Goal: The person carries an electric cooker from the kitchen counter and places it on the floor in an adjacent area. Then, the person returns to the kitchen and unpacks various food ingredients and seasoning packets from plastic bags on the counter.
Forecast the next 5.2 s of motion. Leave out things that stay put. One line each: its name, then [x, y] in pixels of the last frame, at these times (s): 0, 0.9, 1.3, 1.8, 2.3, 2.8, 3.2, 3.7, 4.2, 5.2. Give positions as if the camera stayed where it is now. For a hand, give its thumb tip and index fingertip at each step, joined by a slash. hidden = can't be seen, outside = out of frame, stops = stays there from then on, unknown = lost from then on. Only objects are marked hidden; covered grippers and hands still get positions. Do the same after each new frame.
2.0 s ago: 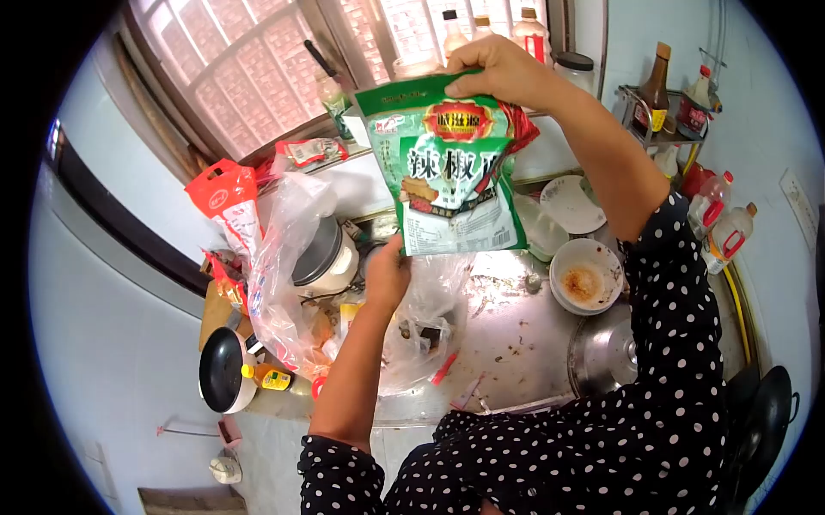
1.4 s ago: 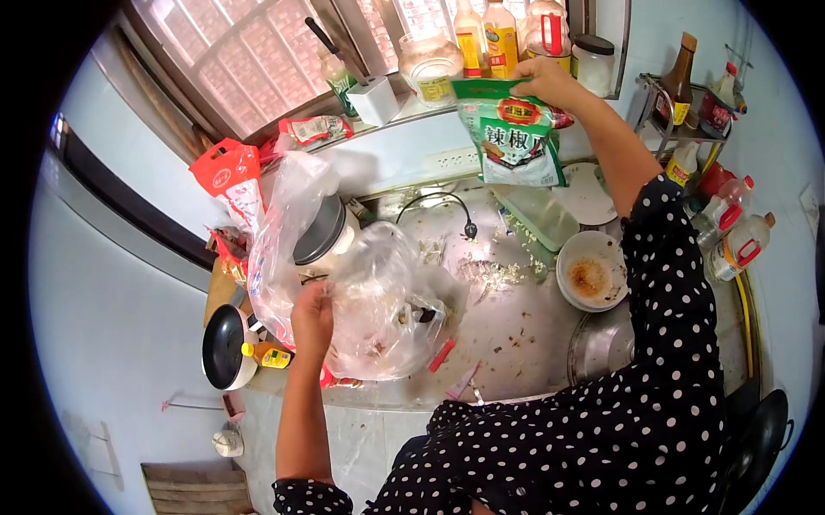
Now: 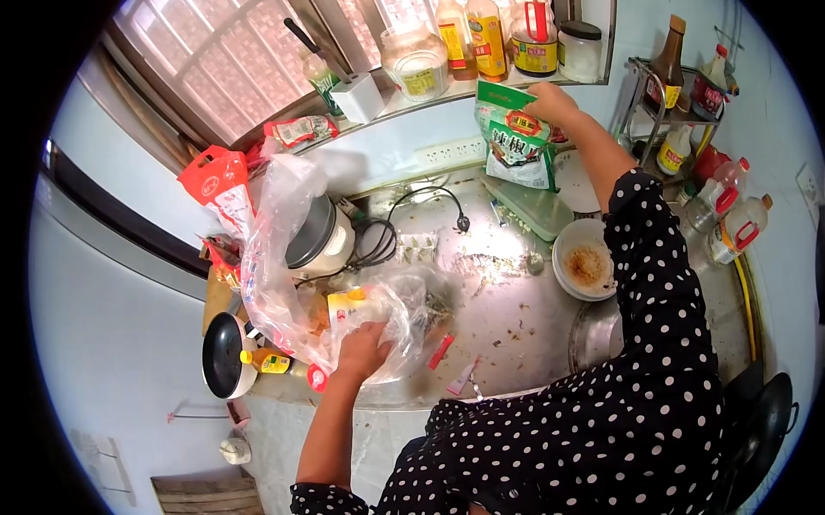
green chili powder packet: [517, 138] [429, 184] [431, 239] [450, 256] [433, 249] [431, 247] [435, 251] [541, 151] [575, 120] [572, 141]
clear plastic bag of trash: [393, 319] [346, 359] stops
left hand: [389, 345]/[384, 325] [472, 269]/[390, 224] [443, 290]/[413, 255] [449, 312]/[447, 283] [430, 323]/[433, 292] [406, 311]/[416, 282] [403, 296]/[421, 281] [378, 310]/[372, 286] [347, 313]/[340, 292] [359, 325]/[352, 306]
right hand: [527, 109]/[531, 104] [428, 144]/[429, 140] [408, 179]/[411, 182] [485, 185]/[492, 203] [480, 233]/[470, 236] [482, 221]/[474, 226] [483, 221]/[474, 225] [582, 149]/[580, 160] [603, 120]/[603, 119] [496, 163]/[496, 154]

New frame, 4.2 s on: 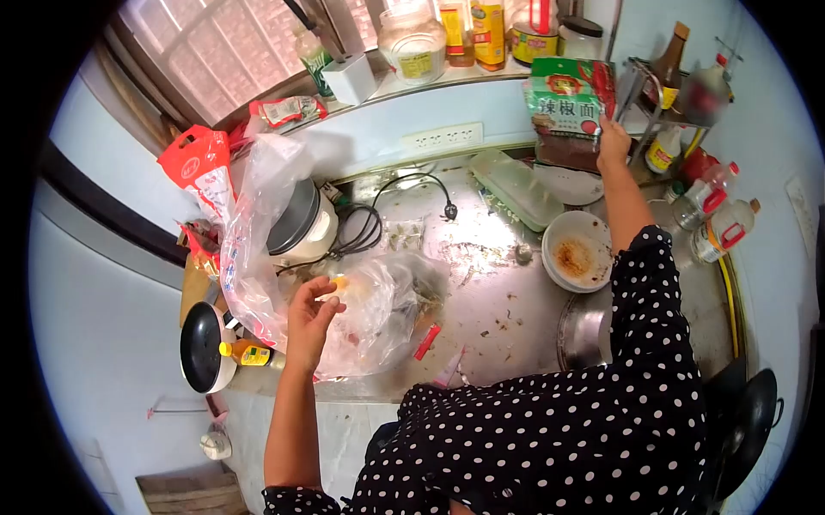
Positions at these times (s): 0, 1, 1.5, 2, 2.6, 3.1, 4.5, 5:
green chili powder packet: [571, 113] [566, 134] stops
small clear plastic tray: [404, 236] [404, 236] [399, 237] [345, 235] [358, 320] hidden hidden hidden
left hand: [335, 301]/[328, 279] [348, 314]/[340, 294] [325, 337]/[312, 317] [319, 349]/[301, 330] [306, 350]/[288, 335] [332, 352]/[318, 328] [281, 323]/[272, 304] [286, 329]/[276, 310]
right hand: [600, 115]/[599, 114] [490, 151]/[490, 142] [410, 229]/[401, 218] [356, 223]/[351, 215] [384, 332]/[383, 331] [385, 344]/[388, 340] [415, 359]/[424, 338] [431, 341]/[433, 333]

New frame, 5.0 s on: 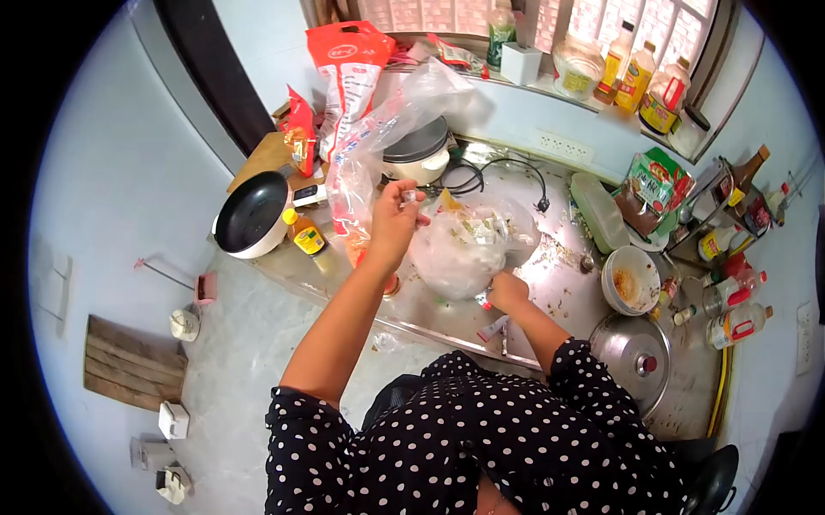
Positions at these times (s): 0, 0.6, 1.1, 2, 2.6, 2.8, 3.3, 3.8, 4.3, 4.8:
clear plastic bag of trash: [467, 243] [474, 245] [464, 244] [456, 251] [468, 244] [464, 240] [450, 243] [460, 238] [458, 242] [479, 252]
red wrapper strip: [485, 299] [543, 303] [510, 339] [465, 257] [465, 257] [465, 257] [465, 257] [465, 257] hidden hidden
pale pink wrapper strip: [492, 328] [492, 328] [492, 328] [492, 328] [499, 322] [523, 275] [481, 205] [491, 209] [491, 209] hidden
spice jar with red cap: [389, 285] [389, 285] [389, 285] [389, 285] [389, 285] [389, 285] [389, 285] [373, 267] [335, 202] [489, 261]
left hand: [416, 204]/[415, 185] [414, 211]/[414, 186] [417, 193]/[414, 170] [416, 218]/[417, 197] [425, 209]/[424, 192] [410, 205]/[411, 189] [388, 248]/[385, 218] [357, 263]/[353, 244] [308, 206]/[311, 187] [477, 266]/[485, 233]
right hand: [494, 294]/[497, 290] [549, 302]/[553, 298] [518, 337]/[518, 334] [479, 223]/[478, 211] [499, 324]/[506, 318] [540, 277]/[542, 277] [465, 230]/[472, 224] [504, 234]/[518, 212] [527, 226]/[525, 231] [544, 230]/[539, 234]

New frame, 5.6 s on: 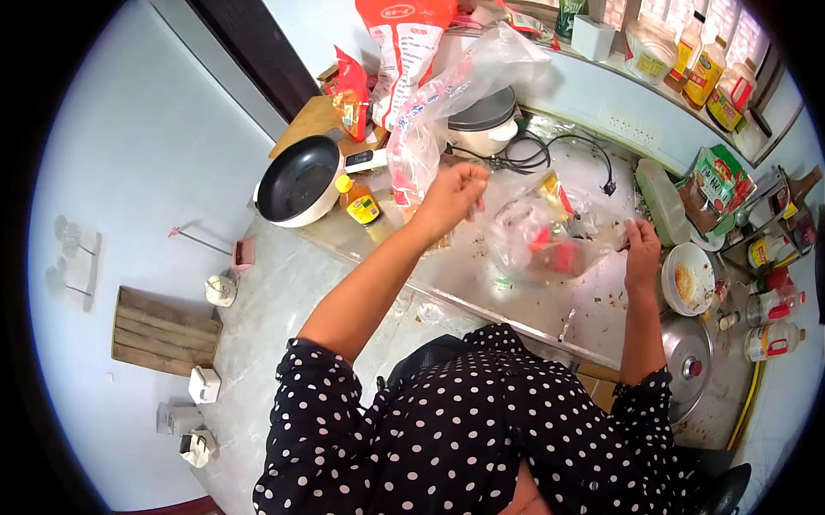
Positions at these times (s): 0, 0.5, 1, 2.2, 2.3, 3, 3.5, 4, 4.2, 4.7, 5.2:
clear plastic bag of trash: [548, 234] [539, 251] [542, 244] [557, 231] [557, 235] [573, 241] [582, 241] [571, 257] [561, 265] [551, 279] [549, 264]
spice jar with red cap: [554, 251] [546, 281] hidden hidden hidden hidden hidden hidden hidden hidden hidden
left hand: [484, 183]/[488, 178] [353, 172]/[353, 168] [513, 272]/[493, 266] [516, 190]/[519, 198] [517, 191]/[519, 199] [526, 150]/[529, 160] [554, 143]/[549, 149] [559, 190]/[556, 189] [574, 218]/[573, 221] [544, 238]/[556, 237] [527, 197]/[523, 200]
right hand: [634, 222]/[628, 226] [591, 257]/[606, 238] [551, 289]/[578, 260] [648, 249]/[647, 238] [646, 250]/[646, 242] [670, 229]/[667, 231] [666, 245]/[663, 247] [647, 241]/[645, 227] [628, 228]/[618, 213] [565, 239]/[556, 218] [582, 232]/[586, 225]

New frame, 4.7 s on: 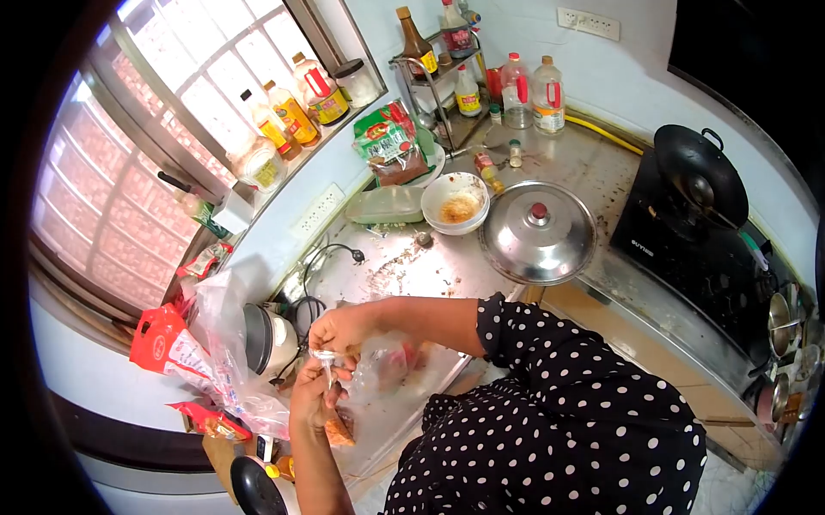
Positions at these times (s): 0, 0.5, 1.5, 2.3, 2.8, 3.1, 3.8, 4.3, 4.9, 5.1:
clear plastic bag of trash: [384, 363] [380, 354] [387, 356] [388, 352] [390, 349] [392, 346] [398, 331] [377, 348] [374, 334] [362, 371]
left hand: [329, 373]/[334, 361] [310, 360]/[310, 365] [319, 363]/[324, 358] [325, 370]/[318, 364] [322, 369]/[318, 364] [329, 353]/[326, 348] [340, 325]/[336, 317] [306, 328]/[303, 325] [292, 348]/[293, 343] [290, 352]/[290, 347]
right hand: [334, 357]/[319, 356] [343, 334]/[341, 325] [342, 322]/[342, 335] [368, 332]/[378, 337] [385, 317]/[398, 322] [373, 309]/[381, 314] [367, 295]/[369, 300] [356, 297]/[353, 297] [291, 409]/[261, 394] [282, 364]/[265, 356]

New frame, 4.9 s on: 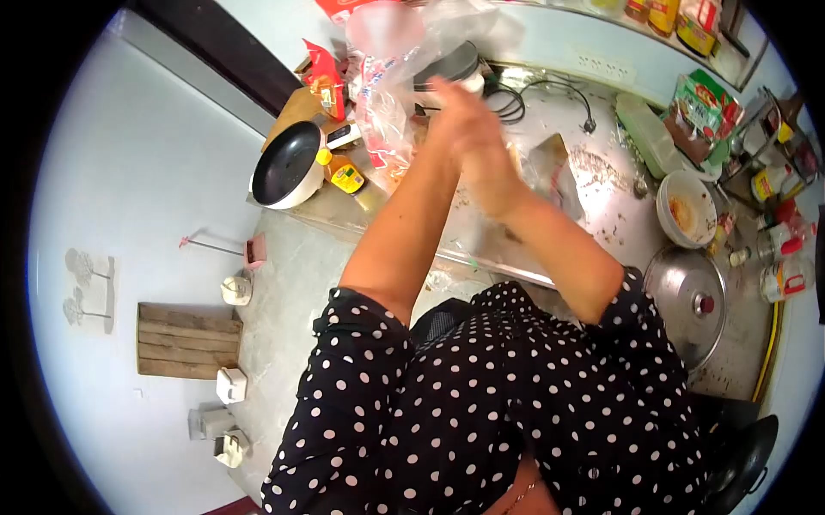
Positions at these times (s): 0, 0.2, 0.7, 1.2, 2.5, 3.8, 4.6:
clear plastic bag of trash: [541, 183] [501, 189] [504, 188] [477, 178] [515, 160] [453, 161] [442, 154]
long clear bag with orange food: [387, 100] [387, 100] [387, 100] [387, 100] [346, 65] [208, 135] [239, 132]
left hand: [475, 106]/[480, 104] [473, 106]/[477, 103] [476, 116]/[475, 109] [461, 135]/[467, 110] [262, 9]/[265, 7] [171, 120]/[172, 117] [227, 122]/[220, 113]
right hand: [439, 138]/[426, 96] [488, 101]/[472, 78] [497, 159]/[493, 129] [525, 118]/[531, 128] [546, 110]/[545, 128] [496, 122]/[501, 141] [477, 122]/[501, 124]

